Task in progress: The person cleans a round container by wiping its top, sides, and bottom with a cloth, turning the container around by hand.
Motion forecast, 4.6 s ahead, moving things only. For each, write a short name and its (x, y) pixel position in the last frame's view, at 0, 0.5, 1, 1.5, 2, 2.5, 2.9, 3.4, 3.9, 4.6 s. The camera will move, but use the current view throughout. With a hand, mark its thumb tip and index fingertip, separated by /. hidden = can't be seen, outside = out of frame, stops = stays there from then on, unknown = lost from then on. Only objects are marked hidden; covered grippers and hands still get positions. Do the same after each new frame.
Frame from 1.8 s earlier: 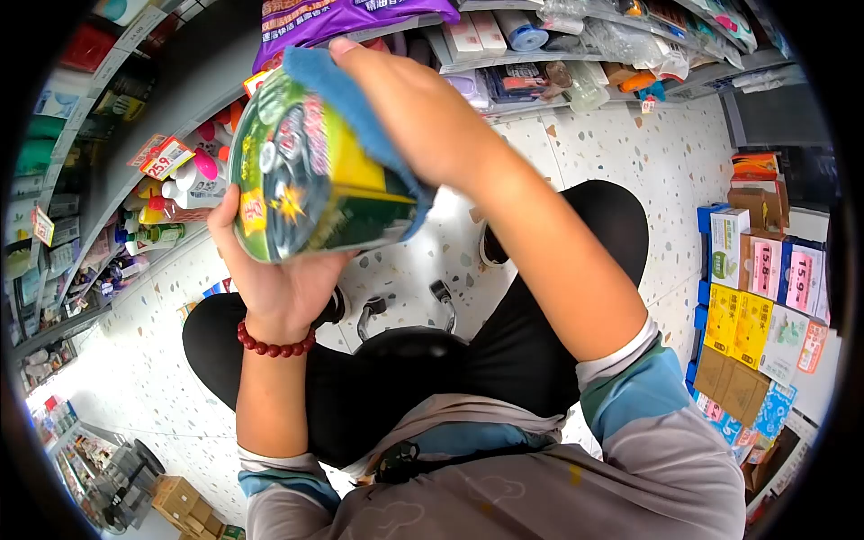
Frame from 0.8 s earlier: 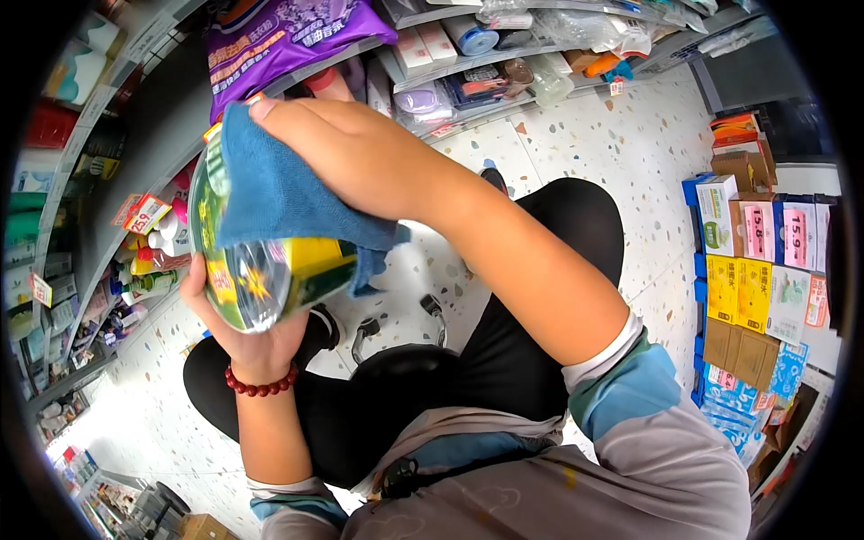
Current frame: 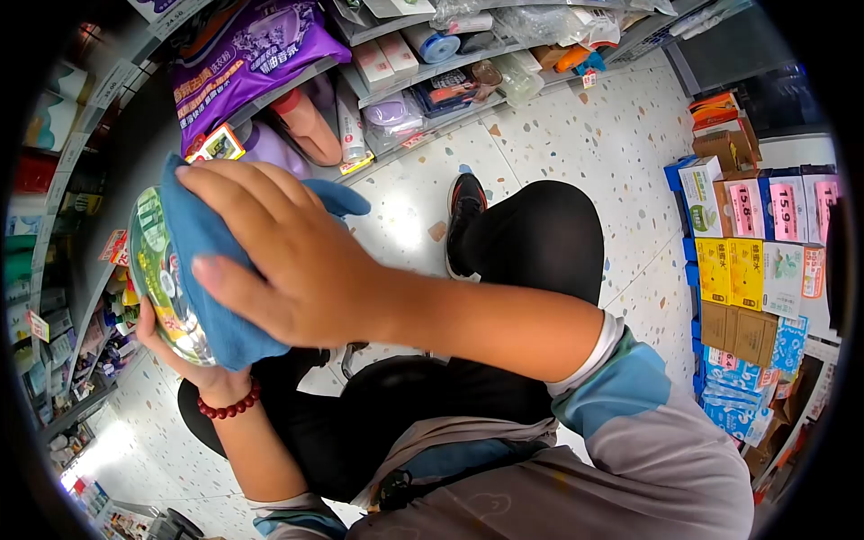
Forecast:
green and yellow mosquito coil tub: (182, 277) (286, 339) (164, 255) (192, 217) (250, 286) (209, 279) (232, 313) (202, 304) (224, 321) (281, 342)
blue cleaning cloth: (223, 270) (267, 296) (234, 253) (243, 228) (301, 247) (237, 283) (261, 294) (245, 283) (249, 314) (281, 302)
left hand: (141, 304)/(168, 247) (182, 326)/(223, 259) (149, 290)/(177, 224) (157, 309)/(202, 225) (142, 288)/(202, 228) (177, 280)/(211, 225) (168, 310)/(196, 245) (164, 304)/(191, 247) (178, 313)/(213, 253) (216, 325)/(252, 248)
right hand: (210, 277)/(199, 163) (216, 256)/(225, 265) (217, 294)/(209, 211) (229, 196)/(238, 116) (230, 183)/(226, 198) (213, 265)/(201, 215) (213, 239)/(205, 222) (222, 290)/(197, 206) (223, 284)/(205, 245) (246, 282)/(224, 264)

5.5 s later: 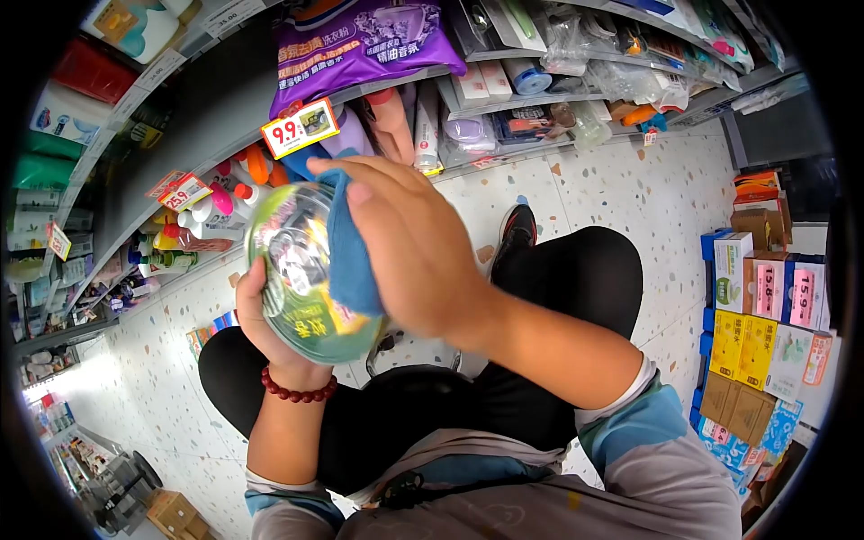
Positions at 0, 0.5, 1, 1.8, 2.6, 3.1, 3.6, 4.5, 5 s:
green and yellow mosquito coil tub: (311, 270) (332, 241) (284, 226) (304, 210) (374, 288) (344, 271) (357, 283) (347, 239) (288, 222)
blue cleaning cloth: (348, 250) (369, 202) (328, 229) (363, 218) (416, 230) (352, 221) (364, 219) (381, 193) (416, 222)
left hand: (255, 258)/(296, 210) (268, 248)/(312, 201) (242, 249)/(284, 199) (258, 249)/(312, 200) (256, 248)/(331, 221) (270, 245)/(306, 203) (260, 258)/(305, 212) (261, 230)/(315, 192) (227, 242)/(270, 198)
right hand: (360, 206)/(338, 182) (354, 163)/(342, 164) (334, 195)/(329, 145) (345, 188)/(358, 137) (365, 200)/(349, 199) (359, 213)/(346, 176) (359, 205)/(357, 186) (361, 162)/(362, 151) (342, 226)/(366, 149)

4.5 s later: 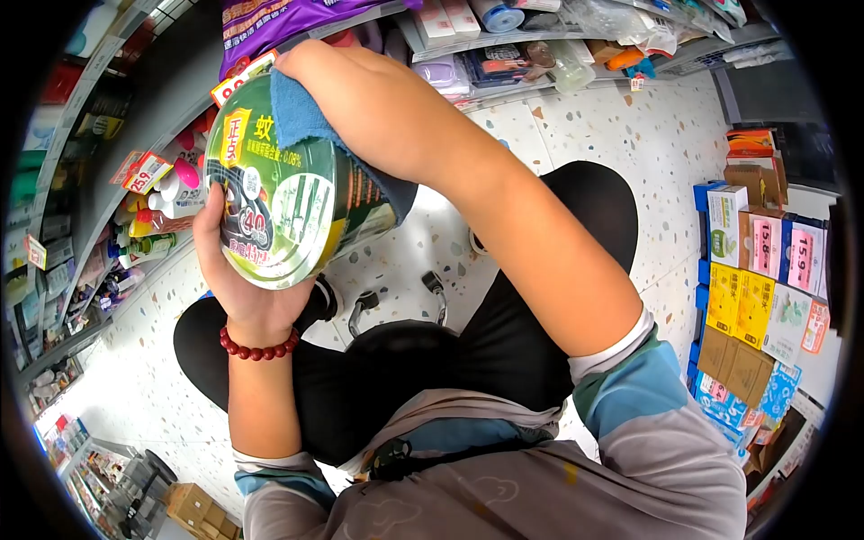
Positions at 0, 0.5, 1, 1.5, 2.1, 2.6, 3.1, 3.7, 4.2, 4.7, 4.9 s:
green and yellow mosquito coil tub: (290, 186) (224, 176) (231, 192) (277, 173) (238, 159) (295, 123) (303, 226) (293, 195) hidden hidden hidden
blue cleaning cloth: (317, 128) (356, 154) (355, 161) (265, 114) (293, 147) (415, 123) (387, 163) (347, 8) (399, 127) (169, 263) (166, 267)
left hand: (204, 190)/(261, 144) (173, 210)/(215, 158) (182, 210)/(233, 157) (213, 192)/(295, 145) (180, 207)/(236, 137) (126, 230)/(208, 141) (199, 222)/(254, 174) (189, 214)/(234, 157) (257, 224)/(320, 189) (230, 227)/(234, 131) (246, 229)/(204, 122)
right hand: (290, 97)/(293, 87) (270, 168)/(293, 82) (272, 152)/(275, 99) (282, 107)/(280, 70) (251, 150)/(304, 70) outside/(300, 41) (283, 71)/(303, 127) outside unknown

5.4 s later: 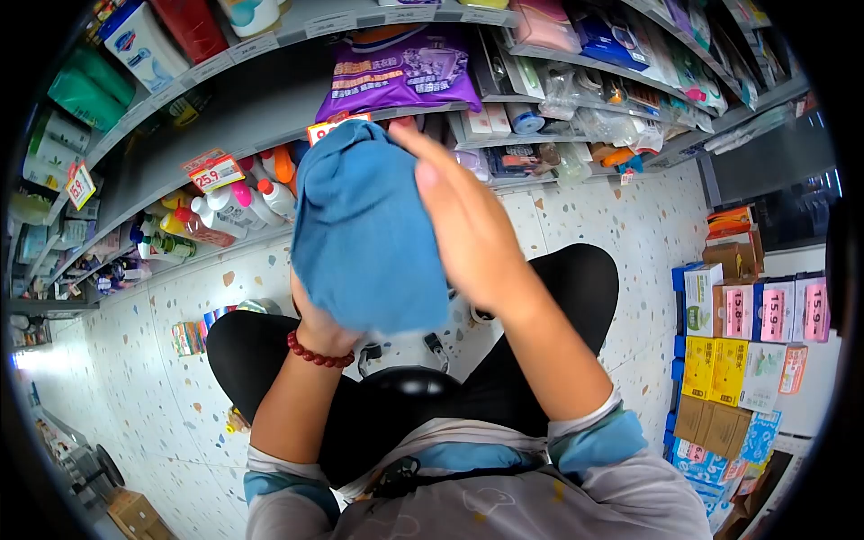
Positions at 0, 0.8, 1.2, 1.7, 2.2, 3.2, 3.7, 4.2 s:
green and yellow mosquito coil tub: hidden hidden (401, 256) (368, 211) (355, 202) (364, 213) (380, 251) (348, 245)
blue cleaning cloth: (367, 229) (378, 228) (392, 221) (392, 166) (412, 177) (375, 141) (388, 199) (359, 199)
left hand: (293, 222)/(346, 171) (310, 222)/(362, 197) (316, 224)/(376, 201) (301, 212)/(361, 181) (299, 215)/(347, 176) (321, 198)/(358, 181) (345, 226)/(380, 214) (316, 222)/(353, 200)
right hand: (417, 172)/(402, 145) (437, 236)/(442, 172) (445, 164)/(404, 177) (443, 196)/(446, 150) (402, 241)/(448, 177) (428, 176)/(407, 141) (413, 150)/(383, 142) (411, 216)/(404, 152)

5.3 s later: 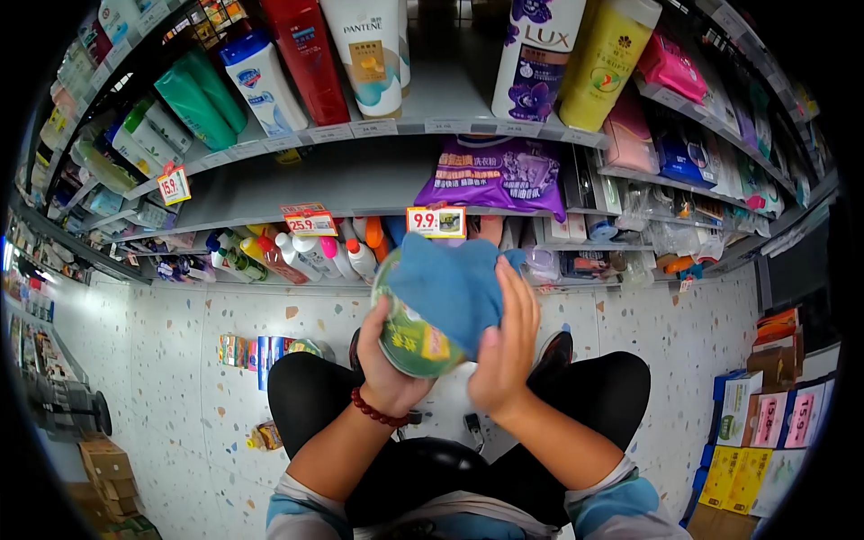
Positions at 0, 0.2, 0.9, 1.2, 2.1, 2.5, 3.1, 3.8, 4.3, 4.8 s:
green and yellow mosquito coil tub: (424, 319) (397, 306) (471, 316) (484, 331) (442, 286) (474, 300) (471, 303) (466, 306) (438, 225) (411, 236)
blue cleaning cloth: (452, 286) (445, 276) hidden hidden (510, 263) (511, 238) (505, 282) (484, 257) (444, 286) (478, 290)
left hand: (377, 294)/(426, 273) (371, 289)/(430, 268) (431, 330)/(454, 310) (447, 353)/(466, 317) (381, 290)/(437, 264) (397, 294)/(462, 279) (404, 296)/(461, 279) (414, 292)/(472, 276) (392, 293)/(456, 275) (378, 286)/(444, 267)
right hand: (486, 325)/(502, 269) (462, 332)/(490, 275) (514, 259)/(493, 264) (515, 269)/(492, 272) (463, 312)/(490, 257) (518, 260)/(502, 237) (460, 327)/(459, 289) (494, 293)/(492, 251) (441, 373)/(420, 349) (464, 362)/(448, 331)

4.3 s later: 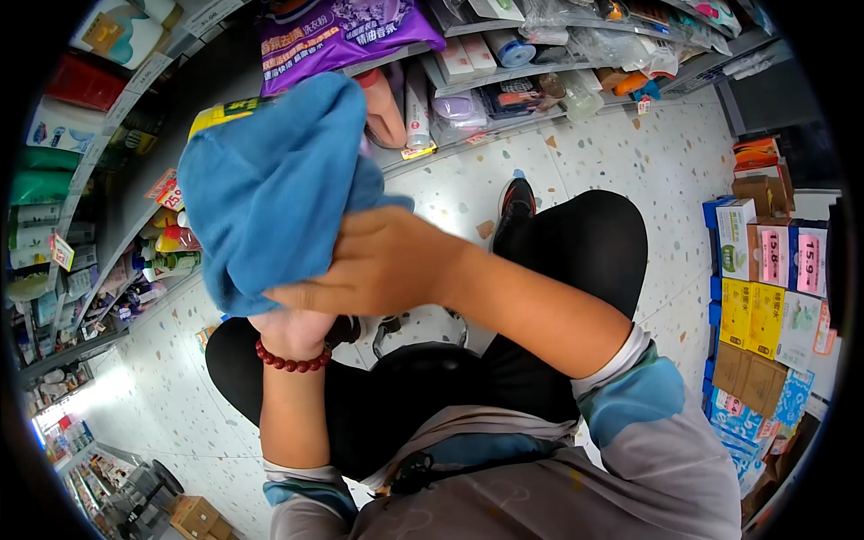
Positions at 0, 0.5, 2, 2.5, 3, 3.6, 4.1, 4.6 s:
green and yellow mosquito coil tub: (229, 124) (217, 154) (284, 200) (266, 190) (265, 258) (256, 253) (244, 221) (226, 202)
blue cleaning cloth: (277, 189) (296, 176) (405, 292) (487, 71) (155, 233) (160, 215) (238, 236) (240, 215)
left hand: (224, 230)/(276, 170) (213, 229)/(271, 165) (180, 266)/(244, 174) (174, 243)/(253, 156) (160, 273)/(228, 169) (169, 273)/(218, 192) (171, 247)/(229, 177) (167, 247)/(194, 178)
right hand: (325, 297)/(279, 280) (316, 281)/(280, 248) (374, 108)/(295, 170) unknown

